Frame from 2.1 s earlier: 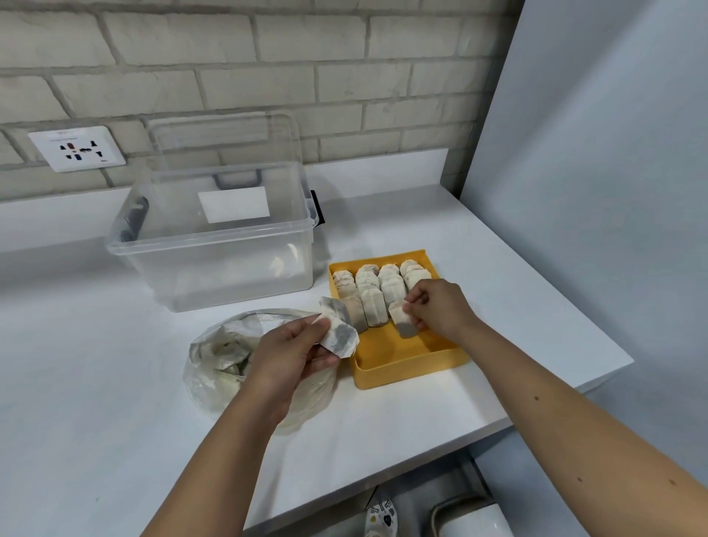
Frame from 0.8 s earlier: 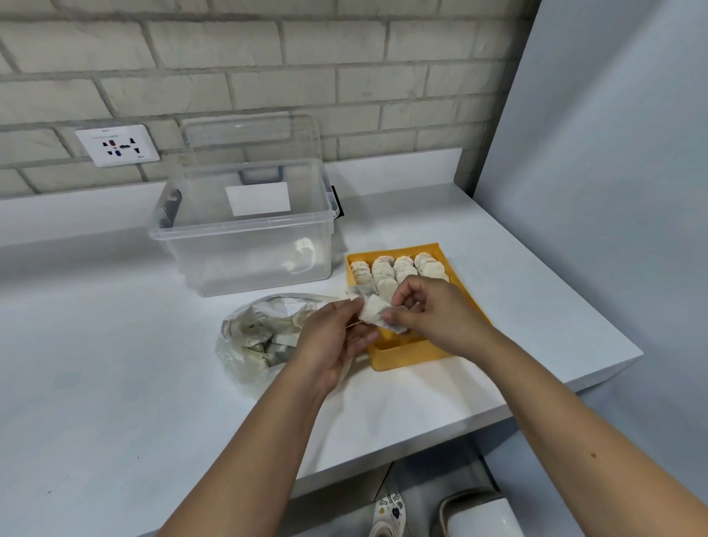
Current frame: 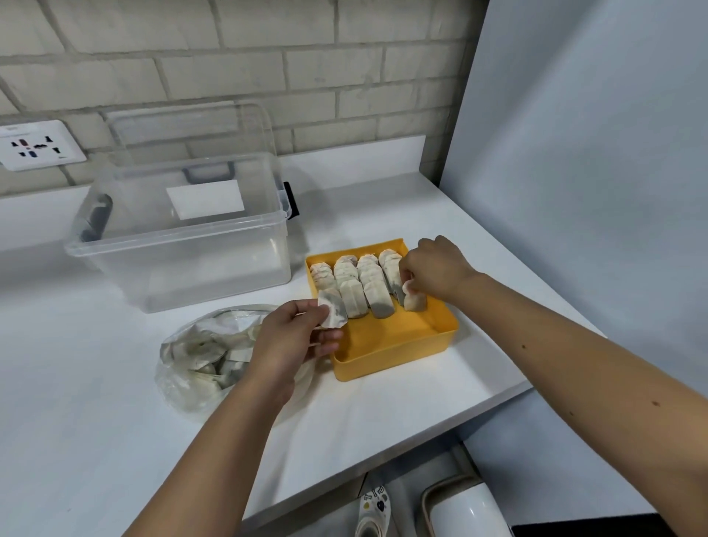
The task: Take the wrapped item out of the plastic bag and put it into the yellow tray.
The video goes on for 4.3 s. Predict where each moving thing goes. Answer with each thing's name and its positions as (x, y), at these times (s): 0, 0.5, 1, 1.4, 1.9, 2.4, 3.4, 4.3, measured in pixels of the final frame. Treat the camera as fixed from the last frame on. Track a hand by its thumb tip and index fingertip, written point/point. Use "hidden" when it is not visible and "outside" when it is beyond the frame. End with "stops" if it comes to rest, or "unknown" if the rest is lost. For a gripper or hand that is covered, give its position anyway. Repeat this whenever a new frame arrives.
white tea bag: (332, 313) (331, 311) (349, 308) (338, 319) (336, 315) (328, 320) stops
white tea bag: hidden hidden hidden hidden hidden (235, 388) (260, 386) (205, 379)
left hand: (325, 306)/(326, 306) (325, 305)/(324, 295) (331, 304)/(330, 297) (279, 318)/(283, 318) (242, 330)/(246, 326) (236, 405)/(233, 366) (248, 402)/(246, 359) (193, 387)/(207, 382)
right hand: (406, 277)/(404, 276) (384, 294)/(384, 268) (352, 308)/(356, 304) (337, 314)/(343, 317) (331, 304)/(340, 284) (255, 383)/(245, 382) (255, 365)/(261, 360) (247, 377)/(256, 377)

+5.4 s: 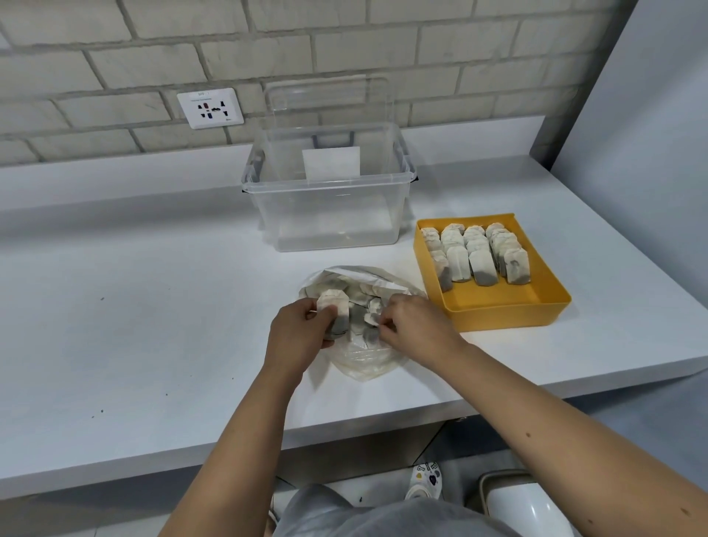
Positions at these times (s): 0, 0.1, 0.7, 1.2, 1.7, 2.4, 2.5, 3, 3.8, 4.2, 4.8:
white tea bag: hidden hidden hidden hidden hidden (365, 312) (365, 307) (385, 303) (486, 235) (466, 282) (460, 273)
white tea bag: (374, 312) (374, 314) (355, 312) (345, 315) (342, 315) (359, 326) (362, 324) (383, 320) (401, 295) (420, 287) (422, 286)
white tea bag: (335, 312) (335, 313) (344, 302) (333, 304) (330, 304) hidden hidden hidden (394, 279) (414, 268) (416, 269)
left hand: (329, 309)/(332, 317) (328, 309)/(333, 316) (348, 304)/(353, 315) (332, 304)/(339, 318) (328, 305)/(338, 318) (359, 297)/(367, 310) (363, 302)/(366, 311) (386, 301)/(388, 300) (394, 282)/(399, 286) (413, 276)/(413, 285) (413, 273)/(416, 280)
right hand: (380, 323)/(380, 324) (384, 311)/(382, 315) (369, 296)/(367, 302) (379, 341)/(374, 331) (370, 343)/(371, 328) (384, 317)/(379, 310) (388, 314)/(378, 310) (394, 294)/(398, 289) (500, 229)/(502, 227) (471, 271)/(473, 269) (459, 262)/(470, 255)

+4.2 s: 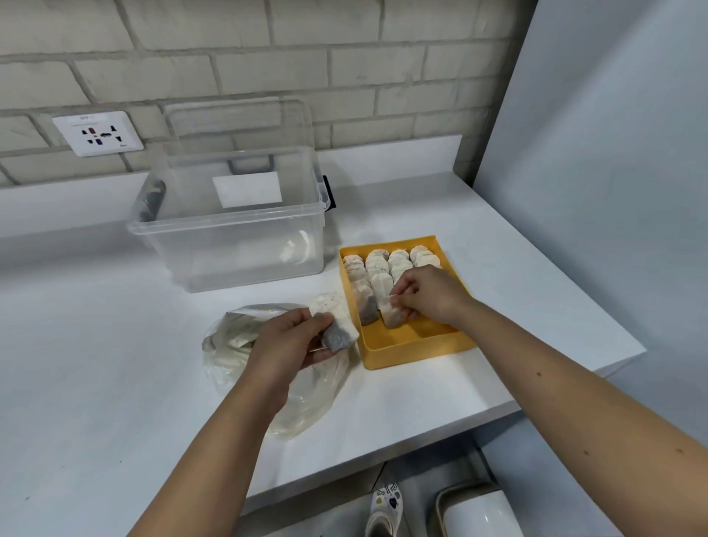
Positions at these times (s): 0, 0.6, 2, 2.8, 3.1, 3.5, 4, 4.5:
white tea bag: (336, 328) (339, 326) (417, 307) hidden hidden hidden hidden (414, 304)
white tea bag: (329, 308) (333, 308) (363, 314) (368, 312) (375, 306) (378, 318) (372, 313) (372, 313)
white tea bag: hidden hidden hidden hidden (350, 311) (334, 310) (338, 312) (385, 287)
left hand: (327, 317)/(330, 326) (327, 313)/(334, 319) (356, 308)/(360, 313) (364, 306)/(365, 312) (355, 302)/(354, 312) (326, 308)/(334, 310) (333, 305)/(337, 305) (369, 288)/(372, 291)
right hand: (394, 300)/(396, 298) (383, 290)/(392, 283) (418, 299)/(425, 300) (374, 290)/(383, 295) (380, 293)/(392, 291) (381, 312)/(386, 305) (372, 300)/(379, 287) (392, 276)/(396, 273)

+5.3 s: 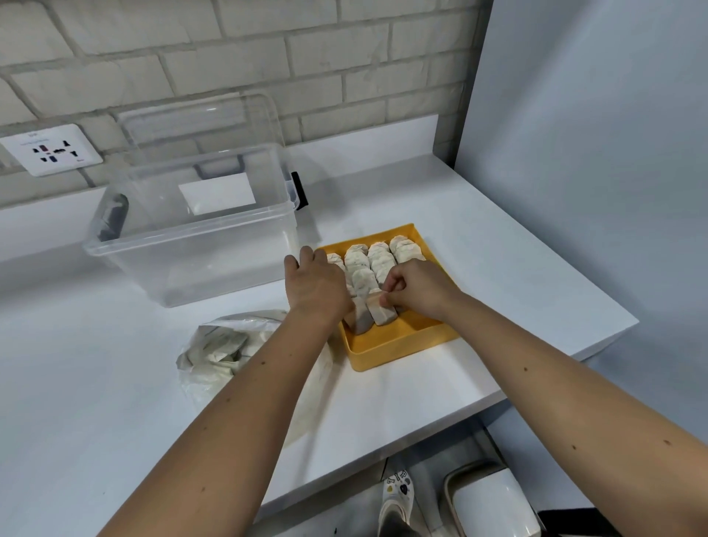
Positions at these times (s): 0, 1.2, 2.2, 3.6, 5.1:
white tea bag: (381, 308) (373, 302) (365, 306) stops
white tea bag: hidden hidden hidden (226, 381) (238, 370)
left hand: (348, 290)/(330, 276) (341, 277)/(333, 266) (336, 280)/(333, 278) (225, 393)/(228, 361) (251, 396)/(249, 355)
right hand: (379, 303)/(384, 295) (368, 302)/(380, 288) (359, 306)/(365, 287) (259, 392)/(249, 374) (279, 368)/(280, 363)

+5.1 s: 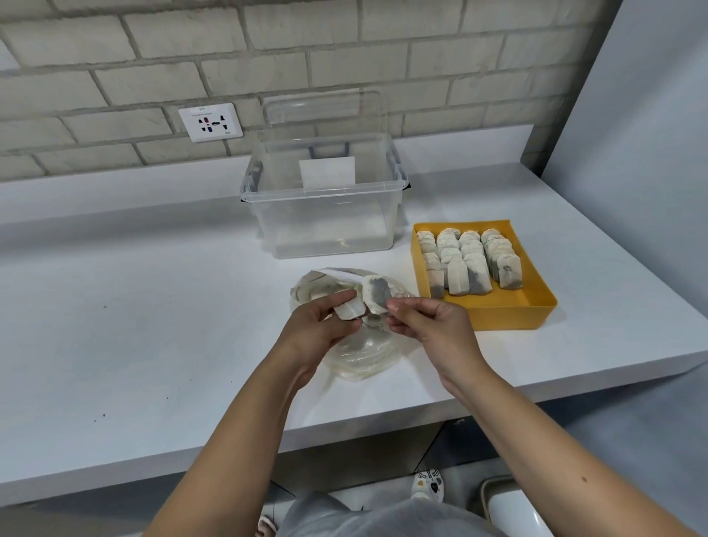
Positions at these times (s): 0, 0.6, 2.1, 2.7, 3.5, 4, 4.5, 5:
white tea bag: hidden hidden hidden hidden (412, 304) (516, 268) (511, 275) (511, 268)
white tea bag: hidden hidden (338, 322) (318, 322) (397, 304) (441, 276) (452, 266) (454, 267)
white tea bag: (376, 295) (353, 299) hidden hidden hidden hidden hidden hidden
left hand: (358, 327)/(358, 296) (339, 281)/(359, 298) (342, 321)/(343, 320) (317, 321)/(321, 320) (398, 302)/(406, 306) (433, 275)/(438, 276) (445, 263)/(449, 264) (451, 263)/(445, 263)
right hand: (390, 304)/(389, 302) (360, 313)/(361, 304) (350, 298)/(350, 300) (341, 305)/(324, 289) (425, 299)/(423, 294) (515, 266)/(521, 264) (514, 262)/(517, 259) (491, 243)/(495, 237)

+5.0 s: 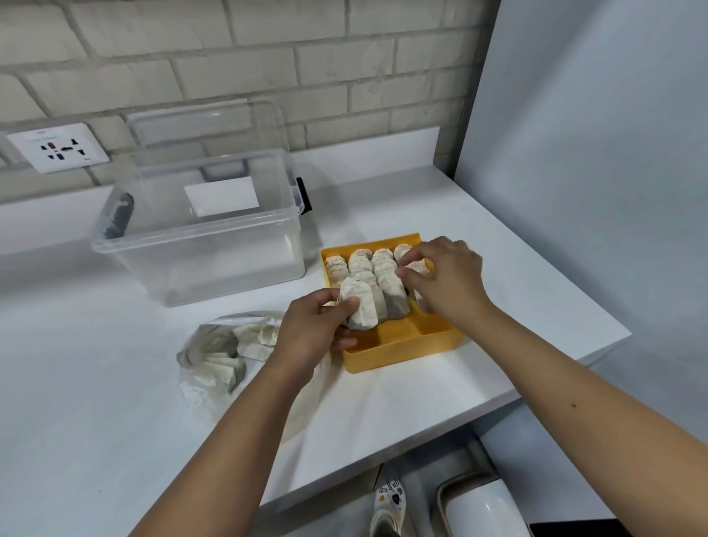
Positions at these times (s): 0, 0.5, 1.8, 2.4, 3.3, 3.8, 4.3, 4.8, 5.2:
white tea bag: (360, 303) (372, 306) (399, 303) (401, 315) stops
white tea bag: hidden (367, 325) (349, 300) (362, 302) (377, 312) (377, 320) stops
white tea bag: hidden hidden (334, 300) (344, 303) (333, 300) (343, 298) (359, 328) (353, 320) (352, 318)
left hand: (356, 298)/(353, 295) (358, 299)/(370, 307) (346, 309)/(342, 302) (354, 306)/(353, 304) (330, 297)/(333, 301) (342, 294)/(342, 294) (301, 306)/(304, 304) (310, 309)/(312, 308) (343, 315)/(333, 297)
right hand: (398, 268)/(402, 260) (377, 291)/(380, 286) (401, 286)/(404, 282) (363, 286)/(364, 279) (377, 298)/(380, 297) (347, 280)/(349, 282) (362, 328)/(364, 317) (354, 307)/(357, 286) (406, 334)/(405, 313)

